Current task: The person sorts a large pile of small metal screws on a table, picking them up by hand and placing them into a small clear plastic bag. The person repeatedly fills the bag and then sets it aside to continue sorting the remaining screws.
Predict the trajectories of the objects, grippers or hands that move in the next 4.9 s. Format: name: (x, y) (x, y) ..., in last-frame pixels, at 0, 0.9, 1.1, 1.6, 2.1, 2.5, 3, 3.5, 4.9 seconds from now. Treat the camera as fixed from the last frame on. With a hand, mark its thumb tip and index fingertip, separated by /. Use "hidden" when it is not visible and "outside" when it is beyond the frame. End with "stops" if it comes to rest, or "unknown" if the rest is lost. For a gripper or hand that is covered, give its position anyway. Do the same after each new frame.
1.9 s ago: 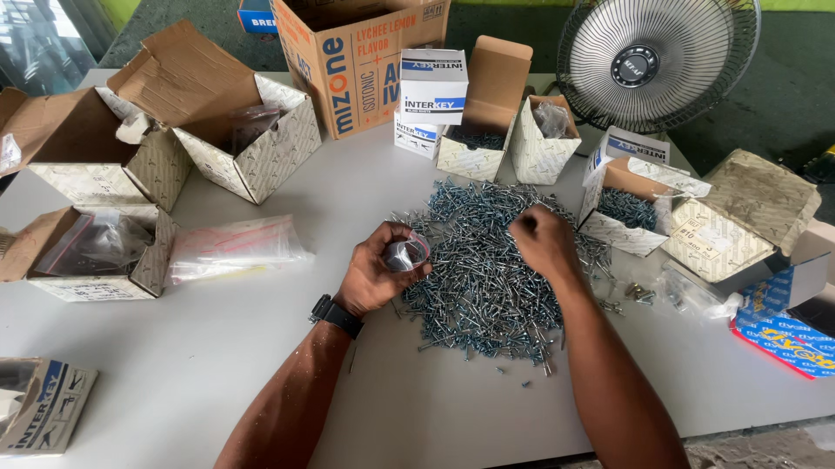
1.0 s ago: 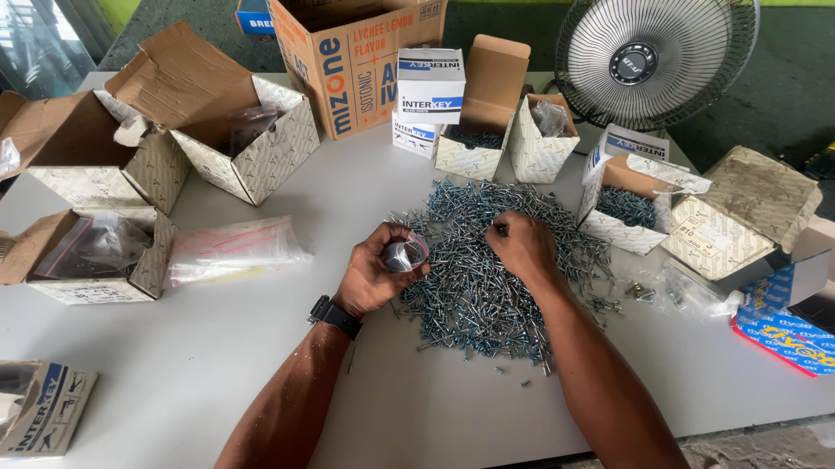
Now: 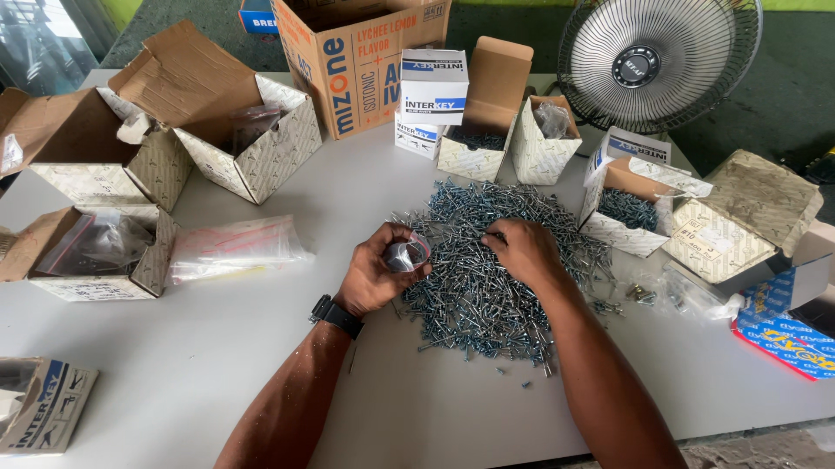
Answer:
small clear plastic zip bag: (406, 254) (409, 255) (407, 255) (405, 256) (405, 254) (403, 253) (391, 244) stops
handful of small metal screws: (528, 228) (521, 225) (460, 218) (435, 230) (418, 244) hidden hidden hidden hidden
left hand: (435, 267)/(418, 241) (435, 271)/(419, 240) (433, 272)/(417, 239) (424, 275)/(415, 240) (430, 266)/(414, 236) (433, 264)/(415, 234) (416, 251)/(400, 219) (410, 258)/(395, 208) (426, 258)/(407, 232)
right hand: (488, 238)/(489, 233) (531, 192)/(520, 202) (471, 182)/(458, 191) (455, 184)/(438, 193) (455, 180)/(431, 197) (455, 179)/(428, 193) (426, 270)/(432, 243) (443, 256)/(444, 252) (468, 239)/(462, 230)

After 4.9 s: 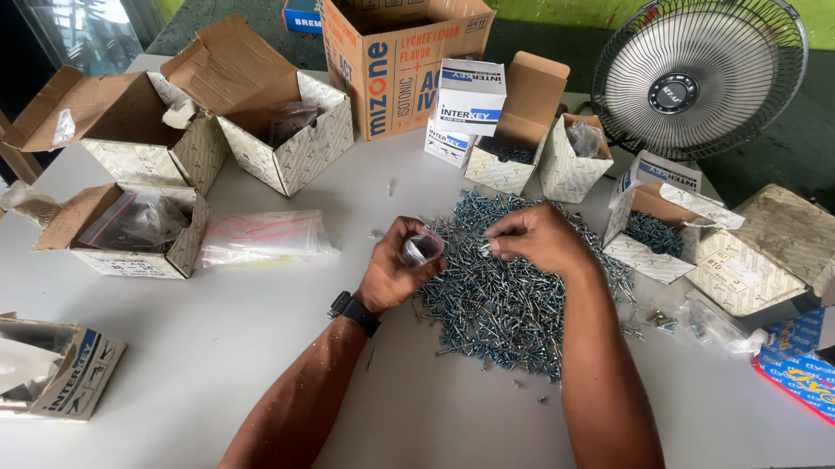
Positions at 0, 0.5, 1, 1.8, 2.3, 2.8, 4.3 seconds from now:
small clear plastic zip bag: (421, 249) (429, 256) (427, 252) (336, 216) (343, 213) (368, 216) (399, 230)
left hand: (453, 262)/(436, 235) (452, 269)/(436, 241) (443, 267)/(430, 237) (360, 206)/(338, 201) (364, 206)/(344, 197) (391, 217)/(370, 196) (429, 241)/(412, 216)
right hand: (495, 248)/(489, 239) (451, 253)/(442, 241) (448, 219)/(443, 205) (383, 229)/(370, 208) (399, 242)/(381, 221) (407, 256)/(401, 238) (445, 233)/(443, 218)

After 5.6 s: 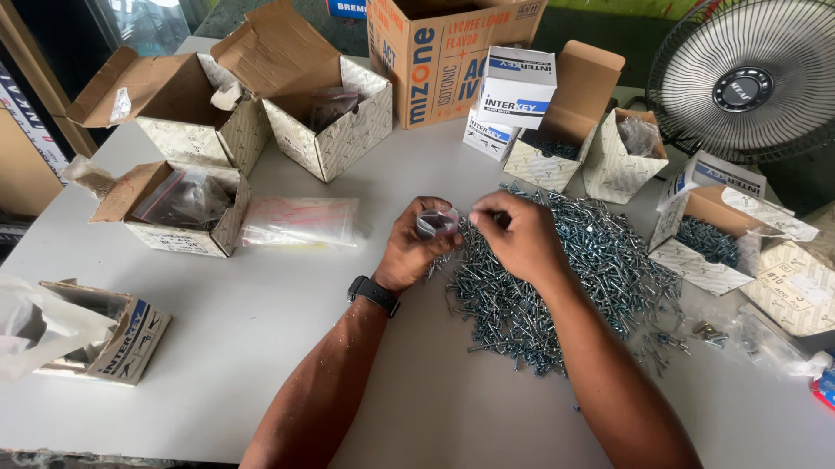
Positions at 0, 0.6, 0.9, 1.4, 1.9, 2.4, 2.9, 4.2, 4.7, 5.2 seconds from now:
right hand: (478, 218)/(473, 215) (466, 262)/(472, 261) (470, 215)/(469, 212) (459, 247)/(455, 238) (493, 236)/(487, 226) (484, 213)/(475, 201) (456, 257)/(462, 258) (478, 218)/(477, 212) (477, 254)/(474, 252) (484, 216)/(483, 205)

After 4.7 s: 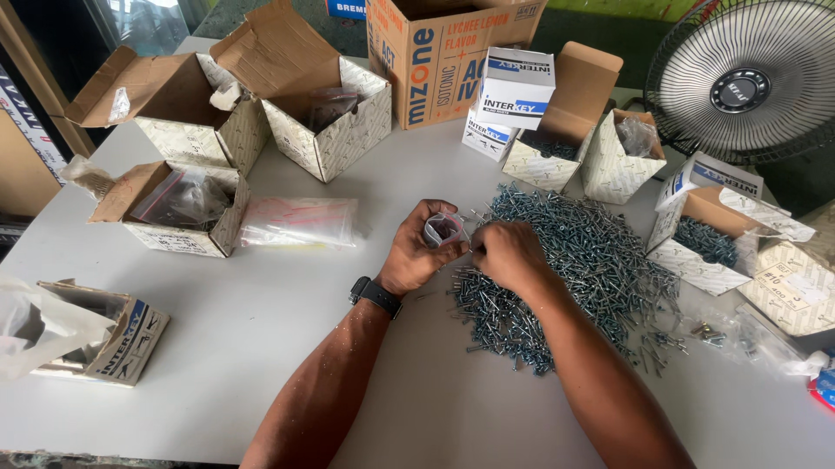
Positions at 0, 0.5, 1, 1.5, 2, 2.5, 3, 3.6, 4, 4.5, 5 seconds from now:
small clear plastic zip bag: (444, 231) (444, 230) (444, 233) (445, 232) (447, 228) (473, 230) (458, 204) (432, 208) (429, 219) stops
left hand: (466, 246)/(453, 211) (469, 248)/(455, 212) (471, 250)/(458, 214) (471, 250)/(458, 216) (461, 247)/(457, 211) (465, 260)/(464, 217) (440, 206)/(440, 196) (406, 187)/(402, 194) (411, 194)/(402, 192) (410, 193)/(414, 197) (415, 196)/(416, 197)
right hand: (474, 253)/(472, 251) (482, 214)/(480, 204) (453, 224)/(452, 213) (456, 220)/(453, 211) (475, 237)/(453, 227) (481, 213)/(486, 210) (485, 207)/(486, 213) (443, 240)/(454, 214) (459, 237)/(461, 234) (515, 226)/(517, 212) (488, 273)/(488, 251)

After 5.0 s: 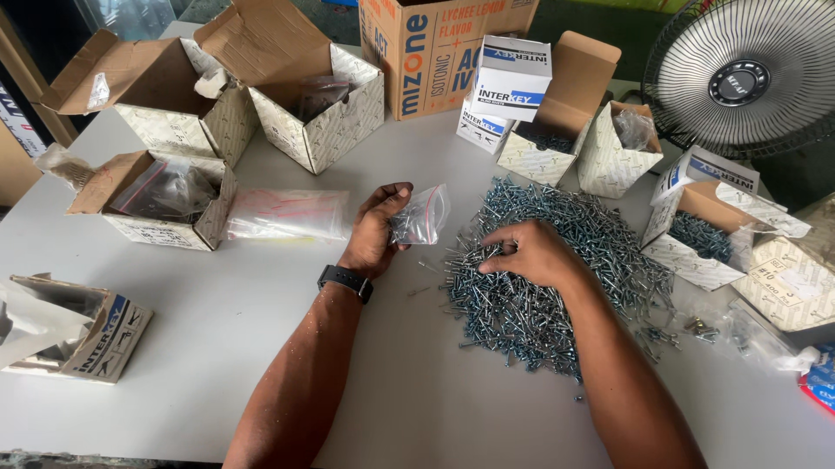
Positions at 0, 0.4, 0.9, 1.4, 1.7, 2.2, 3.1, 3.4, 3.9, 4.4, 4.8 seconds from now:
handful of small metal screws: hidden hidden hidden (526, 230) (522, 236) hidden hidden hidden (532, 232) (514, 235) (510, 238)
right hand: (483, 267)/(483, 245) (496, 237)/(494, 239) (482, 260)/(479, 250) (528, 212)/(523, 220) (519, 204)/(508, 228) (482, 256)/(481, 253) (484, 257)/(483, 251) (497, 232)/(495, 238) (540, 189)/(520, 223) (513, 206)/(491, 214) (507, 205)/(486, 218)

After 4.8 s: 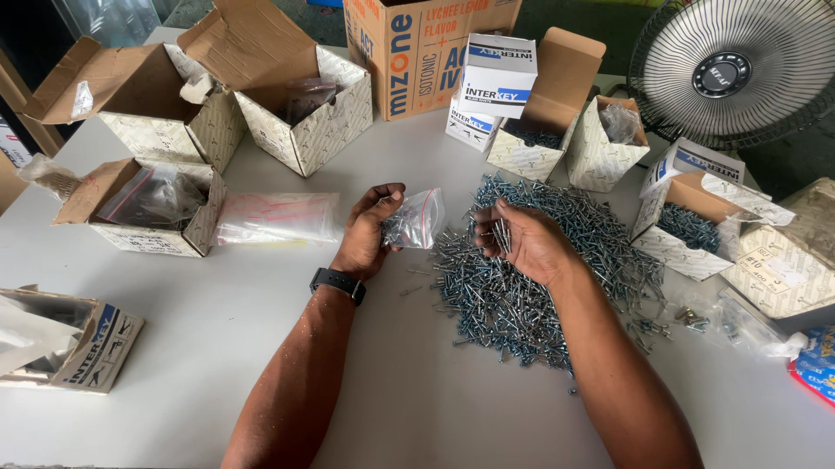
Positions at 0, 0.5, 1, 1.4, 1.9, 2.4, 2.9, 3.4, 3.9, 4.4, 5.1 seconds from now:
small clear plastic zip bag: (414, 221) (420, 220) (443, 230) (442, 227) (427, 217) (424, 216) (428, 220) stops
handful of small metal screws: (501, 234) (504, 234) (508, 233) (510, 232) (511, 228) (511, 224) (511, 220) (460, 201) (456, 199) (452, 200) hidden
left hand: (401, 191)/(403, 190) (409, 197)/(405, 188) (444, 252)/(430, 201) (441, 245)/(436, 220) (430, 222)/(424, 217) (426, 221)/(421, 215) (458, 251)/(435, 203) (450, 249)/(433, 203) stops
right hand: (497, 202)/(476, 215) (473, 251)/(474, 252) (470, 255)/(474, 256) (511, 219)/(505, 224) (466, 251)/(476, 254) (470, 251)/(478, 257) (522, 189)/(508, 195) (482, 164)/(465, 169) (476, 162)/(456, 157) (510, 157)/(455, 155) (510, 161)/(442, 152)

